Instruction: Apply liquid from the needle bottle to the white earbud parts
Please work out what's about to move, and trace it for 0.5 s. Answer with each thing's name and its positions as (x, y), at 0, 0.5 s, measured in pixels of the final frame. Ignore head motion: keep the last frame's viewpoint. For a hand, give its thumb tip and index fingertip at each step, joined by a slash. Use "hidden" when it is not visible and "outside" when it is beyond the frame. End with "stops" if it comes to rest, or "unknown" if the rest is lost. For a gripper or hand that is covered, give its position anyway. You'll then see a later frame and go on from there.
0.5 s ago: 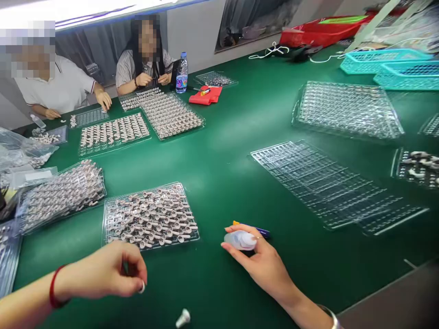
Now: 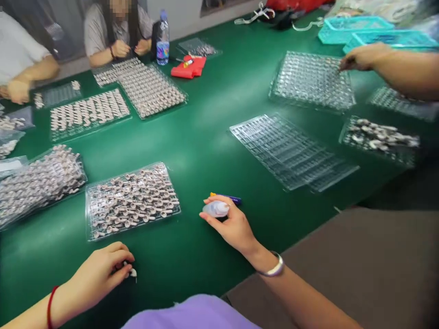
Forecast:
left hand: (129, 267)/(134, 267) (180, 304)/(189, 303)

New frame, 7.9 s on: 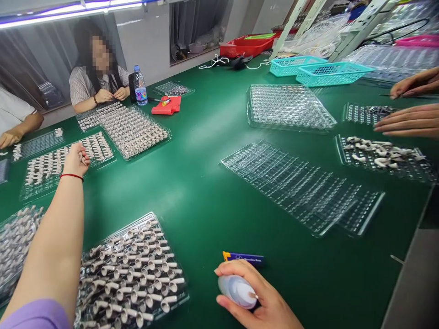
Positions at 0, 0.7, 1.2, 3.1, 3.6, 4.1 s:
translucent needle bottle: (237, 291) (238, 289) outside outside hidden hidden
left hand: (87, 144)/(89, 148) (101, 175)/(96, 179) outside unknown
right hand: (221, 289)/(219, 276) (222, 294)/(222, 279) outside outside unknown

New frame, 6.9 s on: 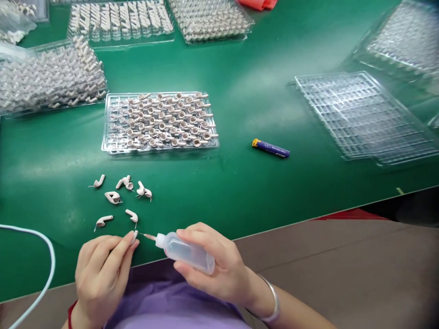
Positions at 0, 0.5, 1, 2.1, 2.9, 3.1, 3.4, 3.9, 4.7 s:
translucent needle bottle: (185, 251) (183, 251) (183, 250) (184, 251) (162, 311) (159, 298) (160, 297) (158, 298) (210, 253)
white earbud part: (134, 237) (134, 236) (135, 236) (134, 236) (143, 279) (144, 272) (145, 271) (146, 271) (152, 280)
left hand: (127, 243)/(132, 236) (128, 242)/(135, 234) (129, 242)/(135, 235) (128, 243)/(134, 236) (149, 282)/(157, 285) (147, 277)/(156, 272) (153, 282)/(156, 270) (154, 279)/(154, 267) (148, 285)/(154, 278)
right hand: (180, 263)/(177, 237) (177, 263)/(174, 236) (177, 261)/(173, 235) (177, 261)/(173, 235) (163, 287)/(160, 293) (165, 281)/(158, 284) (164, 278)/(159, 282) (164, 278)/(158, 281) (190, 270)/(203, 241)

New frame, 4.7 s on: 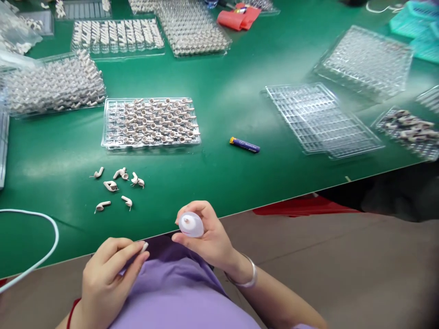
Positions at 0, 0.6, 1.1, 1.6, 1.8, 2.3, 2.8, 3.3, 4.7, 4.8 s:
translucent needle bottle: (191, 224) (198, 193) (198, 192) (201, 193) (204, 193) (184, 204) (160, 232) (164, 232) (168, 230) (168, 230)
white earbud part: (144, 247) (108, 103) (110, 95) (109, 96) (120, 104) stops
white earbud part: (99, 173) (99, 173) (99, 173) (99, 173) (99, 173) (98, 180) (144, 236) (148, 243) (129, 221) (129, 221)
left hand: (141, 254)/(146, 247) (109, 109)/(113, 107) (106, 97)/(112, 98) (108, 103)/(110, 98) (107, 144)/(101, 147) (103, 186)/(102, 185) (141, 242)/(149, 240) (141, 246)/(152, 241) (126, 229)/(131, 218) (126, 230)/(131, 219)
right hand: (175, 237)/(186, 216) (182, 199)/(195, 186) (181, 198)/(193, 185) (185, 199)/(197, 186) (186, 199)/(198, 186) (175, 215)/(181, 193) (151, 250)/(149, 220) (152, 252)/(154, 224) (165, 242)/(160, 219) (165, 242)/(160, 218)

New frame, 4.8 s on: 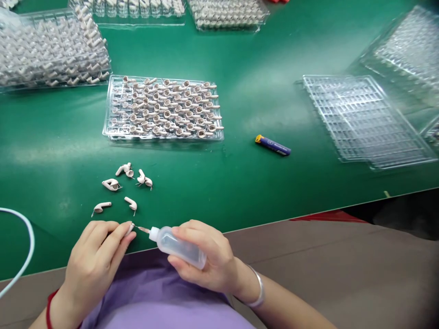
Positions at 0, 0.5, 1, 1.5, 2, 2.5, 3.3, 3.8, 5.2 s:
translucent needle bottle: (179, 246) (185, 242) (150, 293) (151, 285) (148, 287) (150, 286) (195, 253) (221, 212) (224, 198)
white earbud part: (130, 228) (131, 240) (135, 265) (137, 258) (136, 257) (138, 256) (136, 271) (140, 203) hidden
left hand: (126, 236)/(132, 225) (125, 249)/(134, 237) (139, 266)/(148, 263) (141, 261)/(147, 260) (143, 260)/(147, 259) (142, 258)/(146, 257) (138, 277)/(140, 271) (139, 205)/(144, 199) (129, 173)/(116, 174)
right hand: (173, 257)/(171, 232) (176, 261)/(180, 225) (154, 272)/(145, 273) (154, 267)/(149, 266) (156, 267)/(147, 268) (157, 267)/(149, 267) (172, 258)/(187, 243) (193, 216)/(210, 206) (199, 201)/(215, 191)

